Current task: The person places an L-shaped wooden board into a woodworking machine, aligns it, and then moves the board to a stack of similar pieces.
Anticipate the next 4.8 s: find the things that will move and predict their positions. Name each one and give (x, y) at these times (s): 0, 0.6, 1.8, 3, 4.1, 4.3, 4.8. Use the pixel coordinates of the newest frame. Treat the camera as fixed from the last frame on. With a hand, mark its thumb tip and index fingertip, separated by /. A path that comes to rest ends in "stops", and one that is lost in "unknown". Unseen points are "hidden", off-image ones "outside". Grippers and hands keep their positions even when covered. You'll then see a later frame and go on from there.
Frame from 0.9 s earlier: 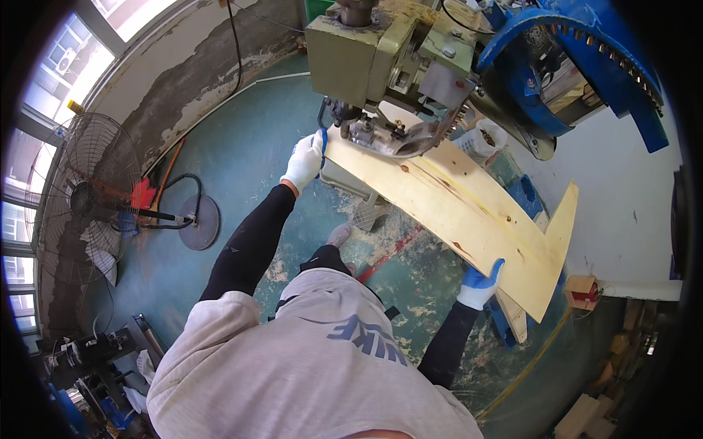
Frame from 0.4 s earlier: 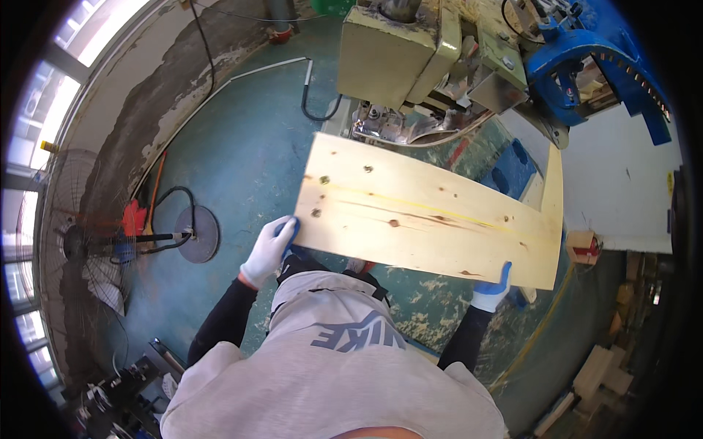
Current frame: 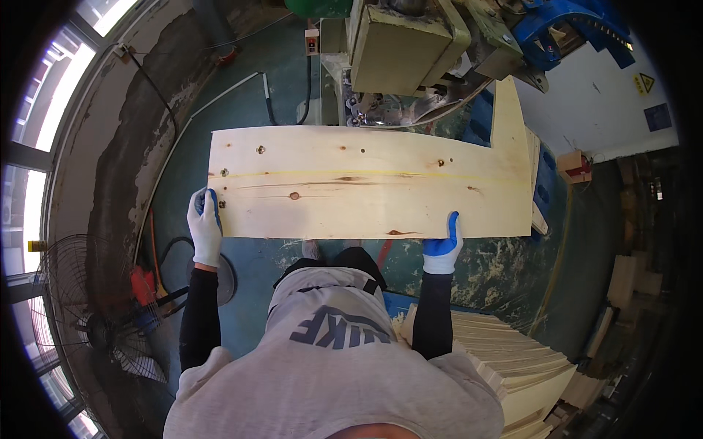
L-shaped wooden board: (379, 183) (372, 158) (362, 164) (293, 163) (290, 157) (293, 152) (242, 167)
left hand: (209, 192)/(214, 191) (219, 147)/(215, 134) (192, 186)/(213, 166) (225, 177)/(235, 169) (223, 168)/(231, 158) (229, 167)/(236, 156) (197, 187)/(203, 172)
right hand: (459, 216)/(449, 201) (452, 192)/(444, 182) (446, 215)/(437, 201) (467, 222)/(463, 209) (471, 191)/(464, 190) (471, 191)/(463, 192) (416, 214)/(409, 214)

